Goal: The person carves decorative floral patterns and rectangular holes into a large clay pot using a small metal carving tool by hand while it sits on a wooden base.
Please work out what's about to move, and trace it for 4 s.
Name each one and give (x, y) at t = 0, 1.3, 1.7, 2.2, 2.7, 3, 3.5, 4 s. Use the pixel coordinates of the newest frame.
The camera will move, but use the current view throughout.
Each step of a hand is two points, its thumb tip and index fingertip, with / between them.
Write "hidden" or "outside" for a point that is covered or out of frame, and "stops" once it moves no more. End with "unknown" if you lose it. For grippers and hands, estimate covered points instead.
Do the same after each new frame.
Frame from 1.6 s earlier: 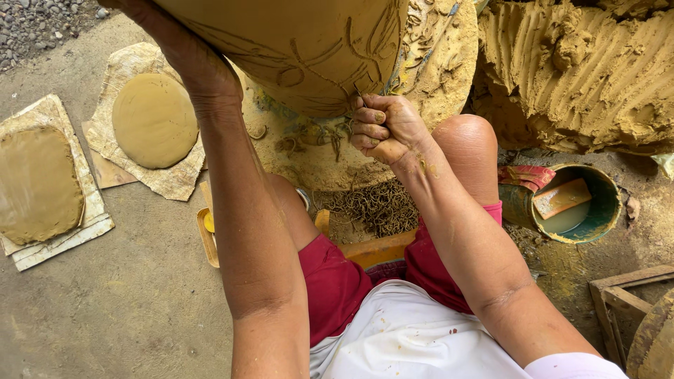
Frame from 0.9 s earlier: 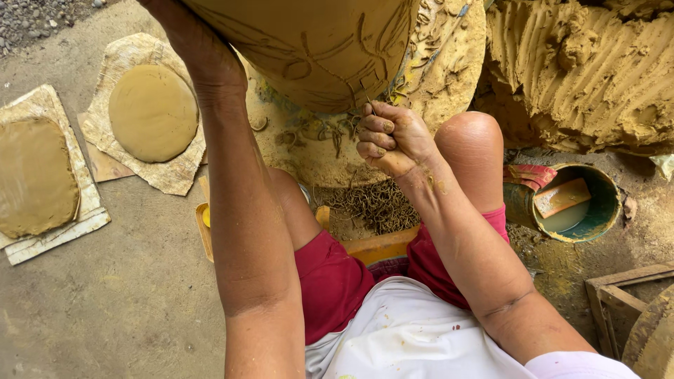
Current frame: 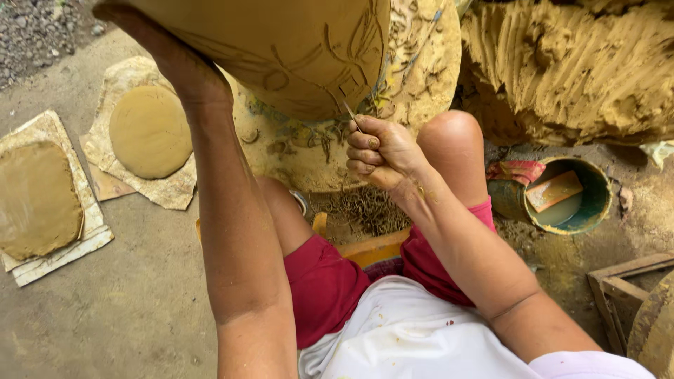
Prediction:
small metal carving knife: (351, 114) (363, 101) (356, 93) (358, 95) (352, 98) (350, 102) (364, 84) (352, 76)
left hand: (108, 40)/outside (125, 42)/(118, 11) (146, 44)/(126, 22) (143, 42)/(138, 14) (151, 43)/(150, 10) (154, 42)/(147, 11) (166, 63)/(175, 26) (169, 66)/(175, 29)
right hand: (358, 115)/(359, 125) (370, 105)/(369, 122) (357, 100)/(353, 110) (358, 102)/(355, 119) (354, 104)/(346, 121) (359, 112)/(355, 129) (383, 76)/(379, 78) (361, 78)/(359, 74)

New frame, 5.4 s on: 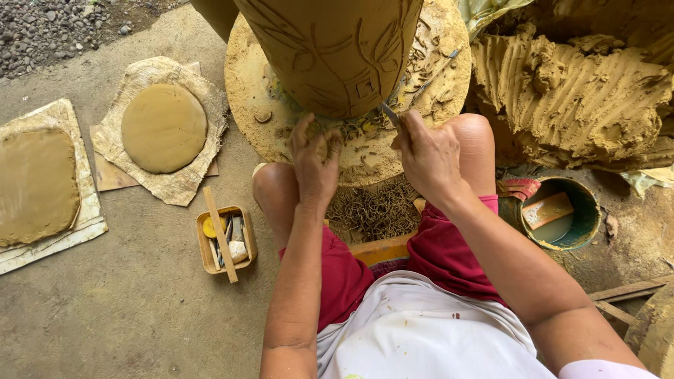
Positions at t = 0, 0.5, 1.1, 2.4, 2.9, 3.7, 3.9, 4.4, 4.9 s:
small metal carving knife: (392, 116) (373, 90) (372, 84) (378, 67) (375, 92) (368, 83) (363, 81) stops
left hand: (336, 142)/(330, 136) (337, 171)/(323, 135) (340, 165)/(323, 133) (337, 156)/(325, 130) (338, 161)/(327, 131) (337, 162)/(331, 129) (339, 158)/(333, 127) (337, 150)/(333, 127) (339, 155)/(335, 129)
right hand: (401, 127)/(404, 135) (387, 103)/(388, 107) (386, 103)/(387, 91) (384, 86)/(384, 78) (386, 98)/(381, 109) (374, 87)/(371, 94) (366, 85)/(365, 95) (357, 80)/(355, 95) (363, 86)/(358, 98)

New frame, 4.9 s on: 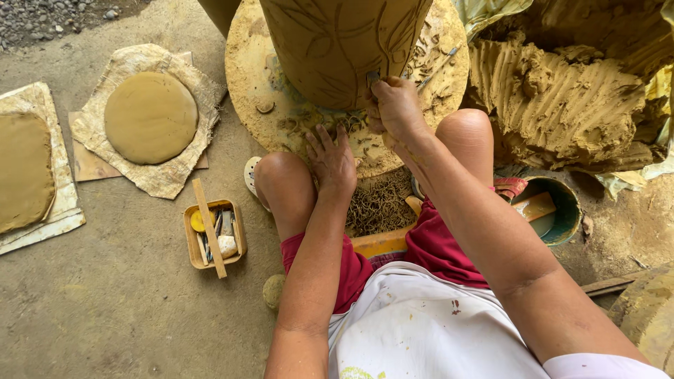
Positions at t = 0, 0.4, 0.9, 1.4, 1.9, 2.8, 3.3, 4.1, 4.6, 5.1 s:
small metal carving knife: (374, 79) (383, 85) (381, 88) (380, 85) (383, 81) (386, 83) (386, 83) (384, 87) (385, 95) (392, 99)
left hand: (342, 154)/(339, 128) (344, 156)/(337, 128) (359, 163)/(343, 129) (363, 161)/(347, 130) (365, 162)/(346, 130) (364, 158)/(350, 129) (367, 161)/(351, 131) (364, 161)/(351, 130) (359, 164)/(348, 129) (358, 168)/(347, 129)
right hand: (375, 84)/(371, 95) (389, 95)/(385, 110) (382, 99)/(393, 106) (383, 96)/(392, 104) (389, 97)/(394, 99) (398, 105)/(402, 109) (394, 99)/(400, 105) (394, 101)/(399, 111) (392, 110)/(398, 117) (396, 104)/(391, 116)

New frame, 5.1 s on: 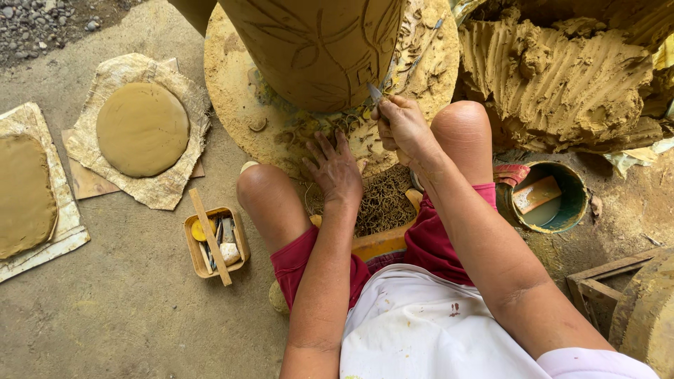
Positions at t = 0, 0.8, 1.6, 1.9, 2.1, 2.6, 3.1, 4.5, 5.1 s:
small metal carving knife: (377, 97) (375, 94) (365, 92) (376, 101) (370, 98) (376, 81) (362, 83) (407, 167) (421, 134)
left hand: (349, 169)/(334, 129) (341, 169)/(330, 130) (328, 172)/(328, 132) (329, 169)/(327, 131) (337, 170)/(328, 132) (344, 172)/(331, 134) (336, 170)/(330, 134) (341, 140)/(340, 126) (372, 88)/(366, 90)
right hand: (382, 102)/(377, 116) (380, 101)/(376, 114) (360, 100)/(358, 113) (384, 113)/(381, 123) (381, 103)/(382, 114) (389, 70)/(385, 72) (366, 81)/(368, 82) (420, 163)/(420, 163) (430, 143)/(434, 141)

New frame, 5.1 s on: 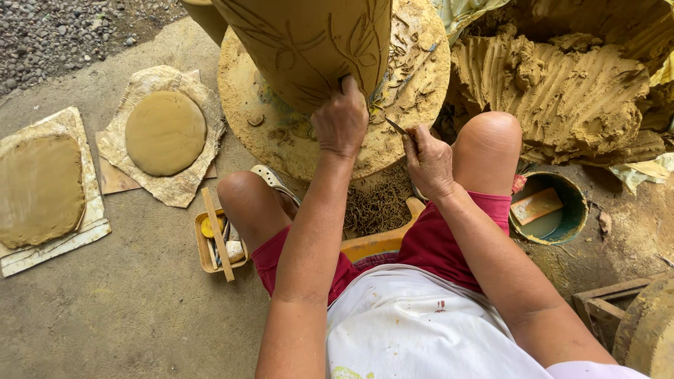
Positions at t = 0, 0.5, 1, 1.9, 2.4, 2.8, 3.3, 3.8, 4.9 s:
small metal carving knife: (397, 127) (396, 124) (395, 125) (361, 90) (362, 79) (361, 76) (359, 82) (359, 75) (347, 138)
left hand: (355, 87)/(351, 89) (348, 89)/(343, 93) (347, 87)/(344, 92) (334, 175)/(298, 140) (338, 176)/(299, 141) (334, 175)/(300, 141) (336, 175)/(301, 141) (334, 176)/(301, 141) (336, 151)/(323, 137)
right hand: (406, 135)/(410, 134) (403, 134)/(405, 130) (401, 134)/(403, 132) (375, 102)/(374, 106) (370, 93)/(372, 88) (371, 87)/(375, 87) (371, 92)/(374, 95) (371, 89)/(374, 86) (360, 145)/(362, 152)

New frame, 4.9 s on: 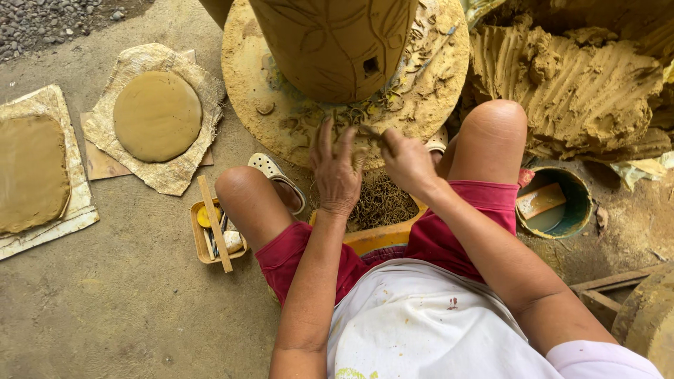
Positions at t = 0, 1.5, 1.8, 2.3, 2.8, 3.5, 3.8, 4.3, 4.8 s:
small metal carving knife: (372, 133) (369, 85) (369, 82) (355, 160) (367, 93) (355, 158) (363, 174) (377, 118) (375, 96)
left hand: (358, 146)/(345, 130) (346, 167)/(303, 134) (344, 165)/(302, 132) (338, 146)/(332, 140) (352, 178)/(329, 140) (353, 152)/(348, 139) (356, 164)/(356, 158) (339, 176)/(301, 135) (340, 177)/(300, 135)
right hand: (385, 141)/(387, 148) (370, 95)/(366, 104) (372, 90)/(368, 99) (368, 166)/(372, 173) (370, 100)/(374, 103) (357, 168)/(353, 168) (372, 177)/(374, 180) (385, 129)/(378, 138) (382, 105)/(380, 120)

